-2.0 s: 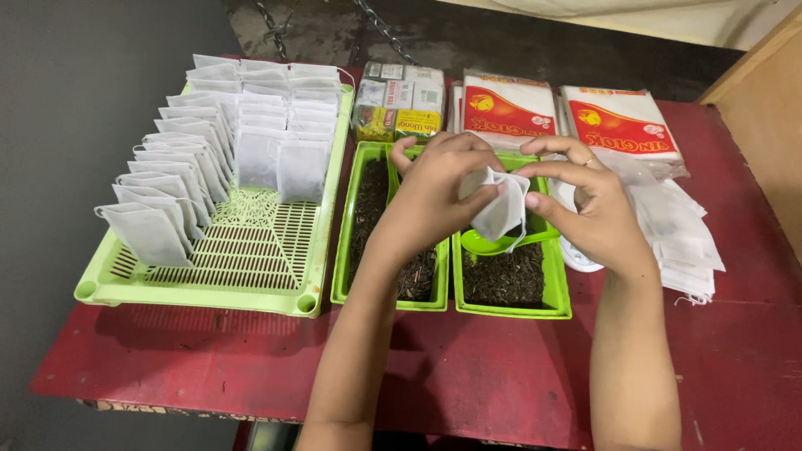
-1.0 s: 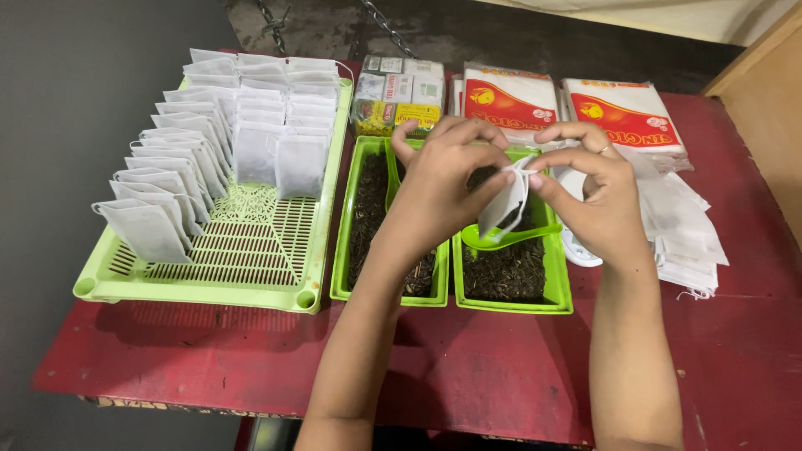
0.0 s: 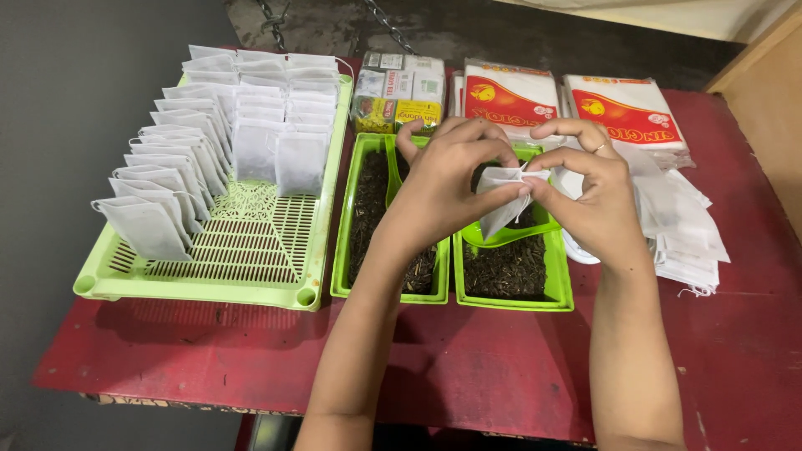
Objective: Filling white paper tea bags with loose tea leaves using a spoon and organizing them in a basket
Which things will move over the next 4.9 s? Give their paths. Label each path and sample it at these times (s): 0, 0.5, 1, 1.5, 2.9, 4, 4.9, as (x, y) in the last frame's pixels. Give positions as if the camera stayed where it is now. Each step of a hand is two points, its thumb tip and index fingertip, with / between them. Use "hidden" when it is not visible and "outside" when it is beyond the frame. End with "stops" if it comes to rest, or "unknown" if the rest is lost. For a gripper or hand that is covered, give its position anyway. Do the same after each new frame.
white paper tea bag: (504, 200) (507, 201) (503, 184) (495, 210) (490, 173) (494, 182) (471, 185)
green plastic spoon: (501, 236) (501, 236) (501, 236) (501, 236) (504, 225) (507, 242) (561, 183)
left hand: (528, 191)/(514, 177) (517, 176)/(508, 175) (506, 156)/(493, 157) (511, 182)/(500, 186) (460, 209)/(443, 195) (460, 212)/(445, 204) (430, 210)/(421, 205)
right hand: (521, 178)/(527, 174) (529, 174)/(537, 170) (516, 186)/(526, 188) (525, 180)/(527, 178) (536, 223)/(539, 210) (518, 230)/(522, 219) (603, 152)/(620, 177)

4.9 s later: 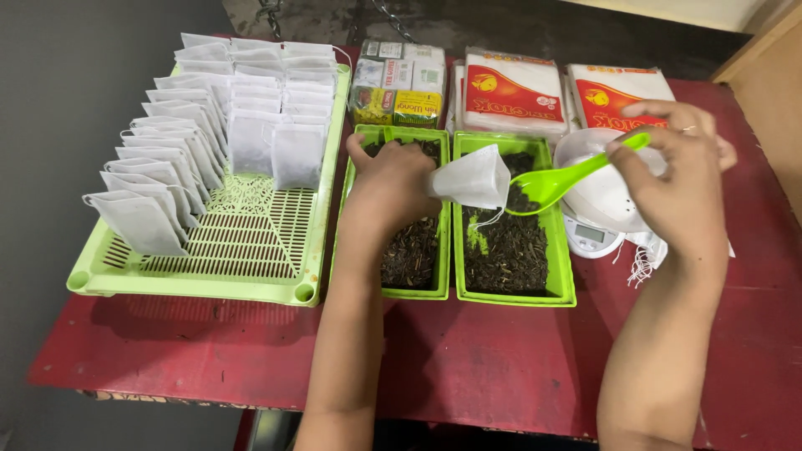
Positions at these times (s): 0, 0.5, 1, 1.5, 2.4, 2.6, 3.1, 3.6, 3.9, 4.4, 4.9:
white paper tea bag: (474, 179) (499, 188) (502, 180) (477, 149) (523, 165) (529, 166) (538, 158) (561, 122) (552, 131) (532, 121) (563, 111)
green plastic spoon: (566, 177) (582, 161) (578, 148) (541, 187) (505, 240) stops
left hand: (431, 204)/(422, 200) (471, 224)/(449, 223) (486, 222)/(462, 205) (465, 191)/(440, 188) (505, 199)/(483, 186) (516, 216)/(494, 190) (519, 206)/(516, 189) (518, 190)/(516, 186) (523, 200)/(513, 192) (532, 179)/(513, 175) (523, 179)/(525, 178)
right hand: (610, 145)/(627, 171) (635, 133)/(638, 142) (642, 158)/(634, 142) (568, 162)/(571, 157) (534, 198)/(530, 171) (544, 175)/(555, 173) (566, 157)/(562, 142) (561, 153)/(563, 160) (550, 162)/(556, 166) (534, 172)/(538, 159) (550, 160)/(552, 143)

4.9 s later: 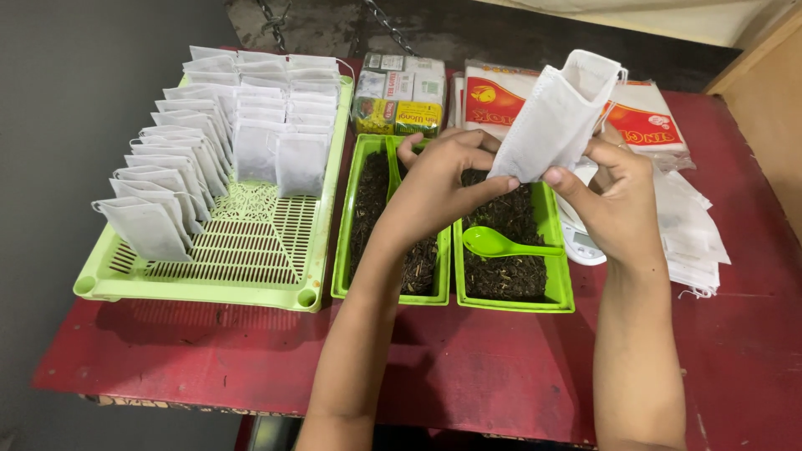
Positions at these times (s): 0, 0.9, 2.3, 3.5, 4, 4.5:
white paper tea bag: (556, 121) (549, 140) (521, 165) (516, 194) (516, 204) (520, 192)
left hand: (519, 186)/(521, 186) (535, 183)/(524, 194) (502, 151)/(498, 152) (514, 168)/(512, 163) (516, 185)/(519, 155) (520, 193)/(515, 152)
right hand: (545, 168)/(546, 152) (546, 167)/(548, 163) (541, 174)/(547, 187) (548, 173)/(530, 160) (531, 177)/(532, 166) (534, 170)/(536, 162)

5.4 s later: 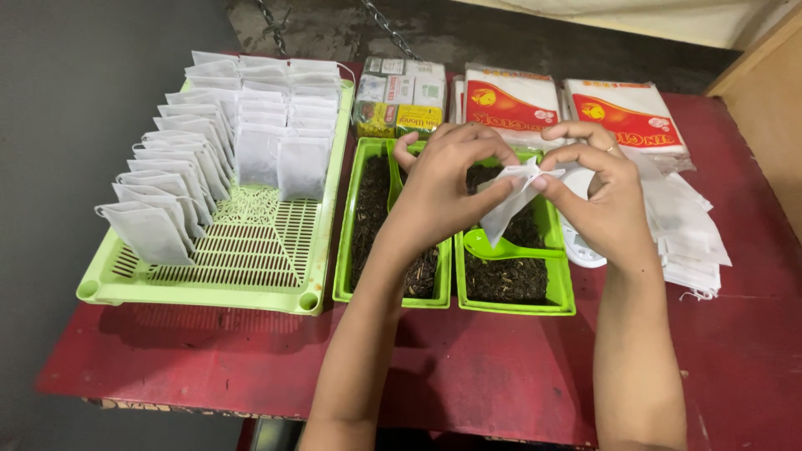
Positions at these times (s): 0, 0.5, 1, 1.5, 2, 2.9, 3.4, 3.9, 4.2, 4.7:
white paper tea bag: (511, 198) (515, 200) (507, 184) (501, 176) (505, 181) (507, 187) (507, 188) (506, 190) (497, 191) (466, 196)
green plastic spoon: (505, 249) (505, 249) (505, 249) (502, 247) (509, 219) (507, 244) (498, 223) (493, 242) (512, 228) (576, 180)
left hand: (514, 181)/(513, 173) (519, 250)/(500, 207) (481, 229)/(465, 205) (470, 219)/(461, 181) (472, 221)/(463, 184) (477, 223)/(462, 191) (473, 222)/(463, 192) (466, 219)/(461, 195) (463, 222)/(452, 206) (420, 210)/(421, 211)
right hand: (533, 178)/(541, 172) (546, 189)/(554, 174) (556, 168)/(556, 157) (526, 258)/(538, 250) (543, 195)/(546, 187) (517, 222)/(530, 211) (520, 201)/(526, 188) (509, 217)/(512, 181) (539, 198)/(555, 210) (636, 146)/(637, 159)

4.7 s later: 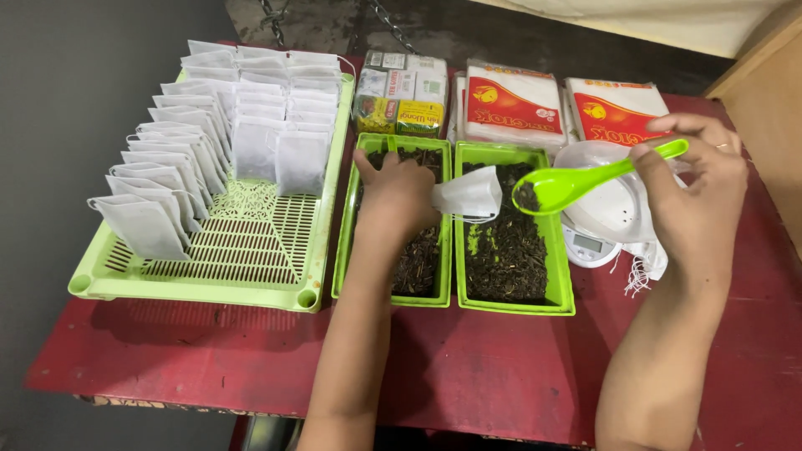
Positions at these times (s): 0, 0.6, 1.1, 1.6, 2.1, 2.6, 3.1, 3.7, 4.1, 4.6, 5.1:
white paper tea bag: (470, 194) (496, 196) (485, 173) (490, 176) (524, 166) (536, 184) (535, 173) (547, 142) (548, 140) (550, 142) (545, 153)
green plastic spoon: (583, 180) (597, 148) (518, 207) (501, 242) stops
left hand: (423, 208)/(424, 209) (477, 230)/(458, 219) (462, 207)/(453, 192) (471, 208)/(455, 194) (516, 205)/(487, 181) (517, 203)/(520, 189) (531, 219)/(529, 181) (523, 207)/(512, 179) (518, 196)/(503, 186) (516, 188)/(500, 184) (528, 211)/(508, 189)
right hand: (643, 147)/(643, 160) (663, 175)/(670, 150) (532, 189)/(545, 196) (528, 223)/(547, 240) (526, 185)/(528, 181) (563, 170)/(559, 173) (568, 163)/(560, 159) (552, 170)/(556, 160) (525, 197)/(530, 183) (526, 207)/(528, 185) (535, 184)/(539, 175)

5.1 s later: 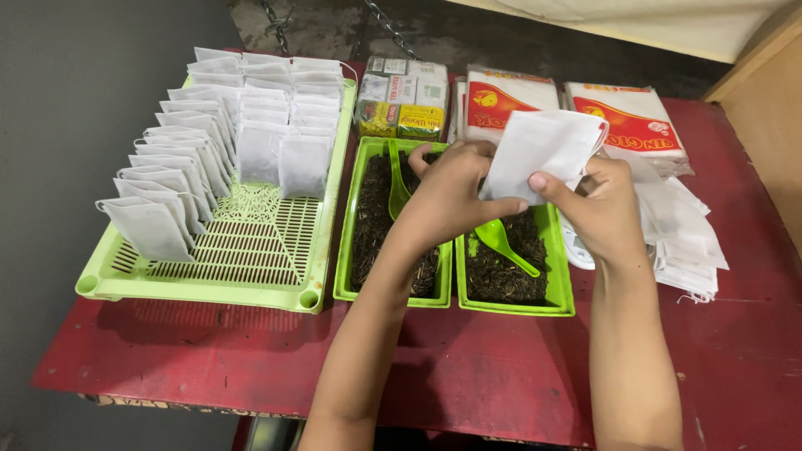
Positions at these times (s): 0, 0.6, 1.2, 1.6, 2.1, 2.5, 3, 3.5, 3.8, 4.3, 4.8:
white paper tea bag: (541, 154) (528, 165) (510, 158) (540, 145) (628, 139) (652, 150) (636, 159) stops
left hand: (525, 211)/(506, 190) (506, 176)/(487, 176) (473, 164)/(467, 161) (506, 151)/(496, 151) (596, 140)/(589, 141) (619, 142)/(614, 149) (608, 154)/(604, 152) (596, 143)/(591, 143) (592, 134)/(589, 133) (598, 141)/(587, 137) (608, 149)/(603, 146)
right hand: (532, 185)/(536, 176) (527, 182)/(529, 175) (524, 170)/(538, 173) (557, 155)/(569, 154) (648, 153)/(652, 151) (663, 167)/(670, 165) (652, 178)/(654, 177) (671, 173)/(667, 162) (695, 176)/(694, 167) (668, 174)/(670, 160) (659, 171)/(661, 163)

